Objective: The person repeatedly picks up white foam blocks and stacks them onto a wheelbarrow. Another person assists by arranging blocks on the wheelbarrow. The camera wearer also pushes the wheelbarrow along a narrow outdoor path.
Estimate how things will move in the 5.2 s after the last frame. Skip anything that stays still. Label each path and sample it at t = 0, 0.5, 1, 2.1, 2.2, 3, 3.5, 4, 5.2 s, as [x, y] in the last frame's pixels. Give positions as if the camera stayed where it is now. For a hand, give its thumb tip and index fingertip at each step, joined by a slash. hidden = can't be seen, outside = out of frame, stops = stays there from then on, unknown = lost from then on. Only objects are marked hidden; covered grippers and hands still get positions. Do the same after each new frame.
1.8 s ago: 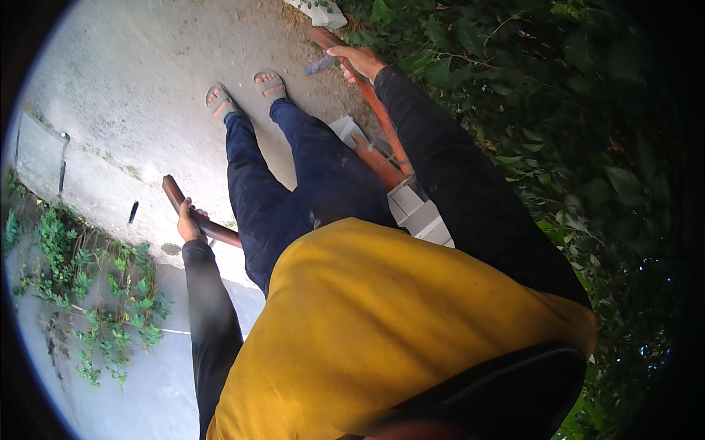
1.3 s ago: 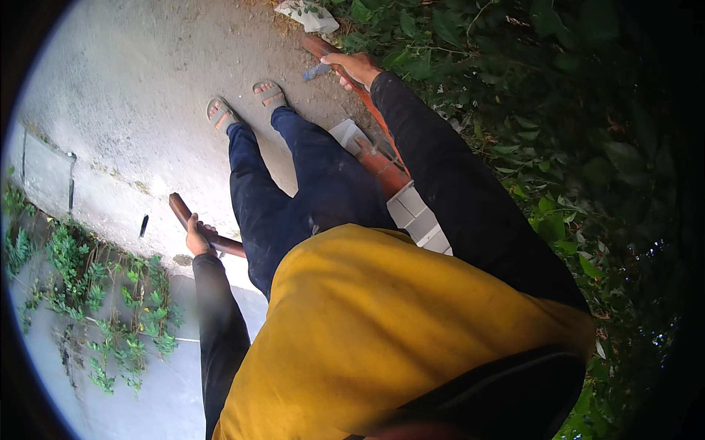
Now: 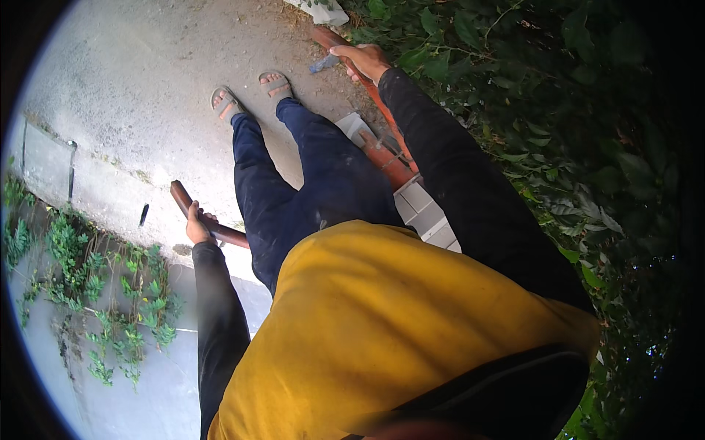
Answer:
red two-wheeled handcart: [388, 167] [434, 171] [411, 180] [382, 178] [382, 177] [368, 163] [363, 156] [364, 158] [350, 154]
left hand: [195, 202]/[200, 209] [194, 201]/[199, 209] [190, 202]/[193, 213] [192, 207]/[193, 213] [192, 207]/[193, 213] [194, 183]/[196, 191] [193, 174]/[195, 183] [196, 178]/[188, 187] [103, 158]/[111, 153]
right hand: [333, 52]/[345, 61] [330, 57]/[355, 50] [333, 61]/[352, 54] [335, 55]/[346, 74] [336, 55]/[346, 75] [314, 53]/[331, 68] [311, 51]/[325, 62] [311, 54]/[334, 38] outside

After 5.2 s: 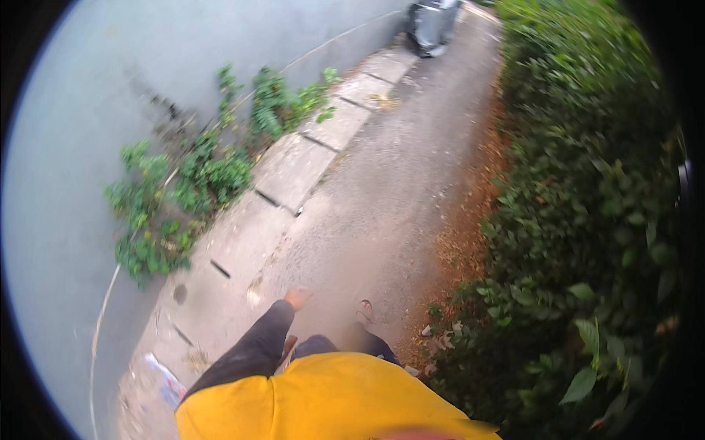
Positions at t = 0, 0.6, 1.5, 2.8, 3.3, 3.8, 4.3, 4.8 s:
left hand: [313, 293]/[310, 295] [288, 323]/[289, 328] [299, 352]/[299, 353] [180, 439]/[185, 438] outside outside outside [117, 418]/[120, 414]
right hand: [407, 373]/[410, 377] [395, 217]/[400, 220] [247, 221]/[256, 220] [141, 330]/[145, 327] [91, 362]/[96, 356] [113, 409]/[115, 403] outside outside

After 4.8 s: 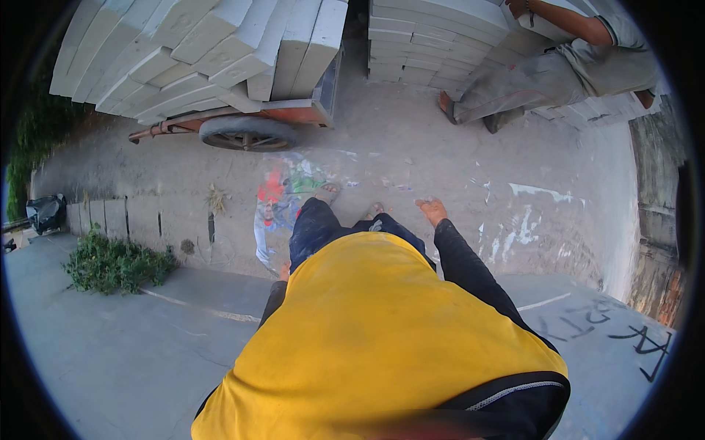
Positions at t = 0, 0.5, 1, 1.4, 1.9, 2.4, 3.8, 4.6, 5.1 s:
left hand: [297, 262]/[296, 261] [267, 245]/[268, 244] [271, 232]/[274, 230] [263, 224]/[266, 223] [251, 234]/[255, 235] [251, 229]/[256, 228] [251, 228]/[256, 227] [253, 228]/[257, 226] [247, 227]/[252, 227]
right hand: [412, 200]/[423, 196] [378, 158]/[405, 145] [402, 231]/[418, 226] [403, 207]/[415, 209] [380, 203]/[391, 209] [381, 195]/[392, 200] [374, 194]/[389, 196] [371, 191]/[384, 195] [352, 203]/[371, 203]

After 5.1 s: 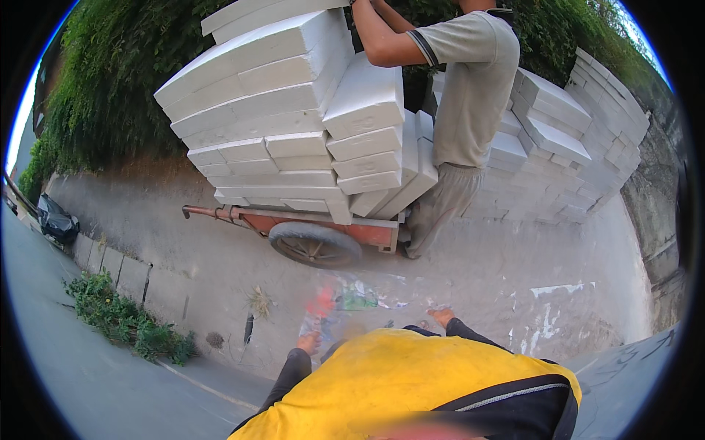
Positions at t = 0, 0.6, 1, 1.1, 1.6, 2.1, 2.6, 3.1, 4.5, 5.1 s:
left hand: [318, 331]/[319, 333] [322, 335]/[323, 336] [323, 333]/[323, 334] [323, 332]/[324, 333] [325, 334]/[324, 335] [328, 332]/[327, 334] [320, 336]/[319, 338] [300, 356]/[300, 357] [154, 152]/[158, 151] [193, 46]/[205, 44]
right hand: [425, 311]/[436, 313] [425, 313]/[431, 318] [425, 313]/[435, 311] [425, 311]/[437, 311] [427, 311]/[438, 311] [428, 309]/[439, 312] [395, 166]/[407, 144] [360, 105]/[377, 77] [332, 66]/[370, 72] [288, 58]/[326, 53]

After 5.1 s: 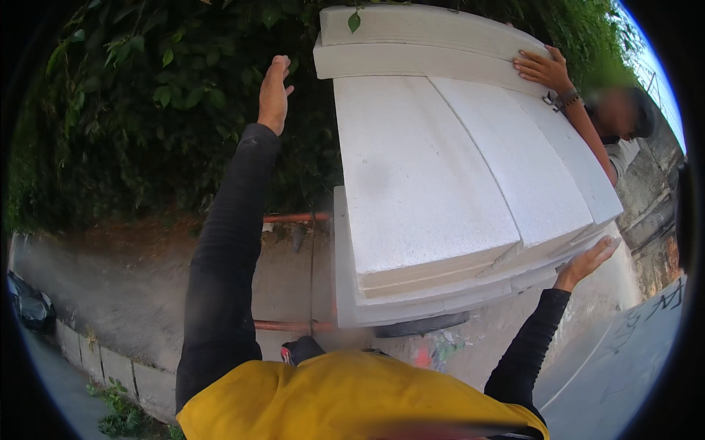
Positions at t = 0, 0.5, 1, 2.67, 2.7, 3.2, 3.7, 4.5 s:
pair of white foam blocks: [424, 46] [420, 43] [432, 46] [446, 58] [447, 58] [445, 48] [452, 48] [452, 48]
left hand: [278, 58]/[285, 58] [315, 27]/[334, 31] [340, 28]/[349, 25] [338, 29]/[352, 34] [338, 30]/[352, 35] [338, 28]/[353, 34] [314, 144]/[323, 141] [276, 274]/[278, 274]
right hand: [604, 237]/[613, 232] [591, 239]/[600, 220] [577, 232]/[600, 225] [581, 237]/[596, 223] [580, 236]/[596, 222] [578, 229]/[601, 228] [583, 228]/[603, 223] [587, 229]/[594, 221]

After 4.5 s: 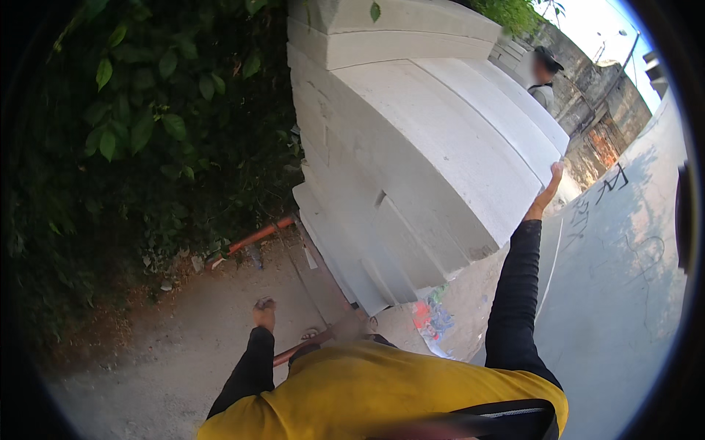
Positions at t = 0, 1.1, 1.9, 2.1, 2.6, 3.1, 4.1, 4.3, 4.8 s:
pair of white foam blocks: [402, 33] [402, 33] [402, 33] [402, 33] [402, 33] [402, 33] [445, 33] [449, 37] [512, 68]
left hand: [271, 301]/[272, 299] [339, 218]/[308, 179] [528, 207]/[527, 165] [518, 193]/[509, 160] [482, 210]/[450, 197] [569, 175]/[559, 157] [563, 155]/[540, 144] [560, 155]/[540, 143] [571, 194]/[566, 167]
right hand: [558, 166]/[555, 156] [549, 177]/[545, 169] [450, 377]/[446, 385] [480, 323]/[476, 327] [465, 297]/[467, 297] [562, 152]/[562, 151] [475, 23]/[484, 8] [469, 20]/[479, 7] [505, 43]/[496, 23]

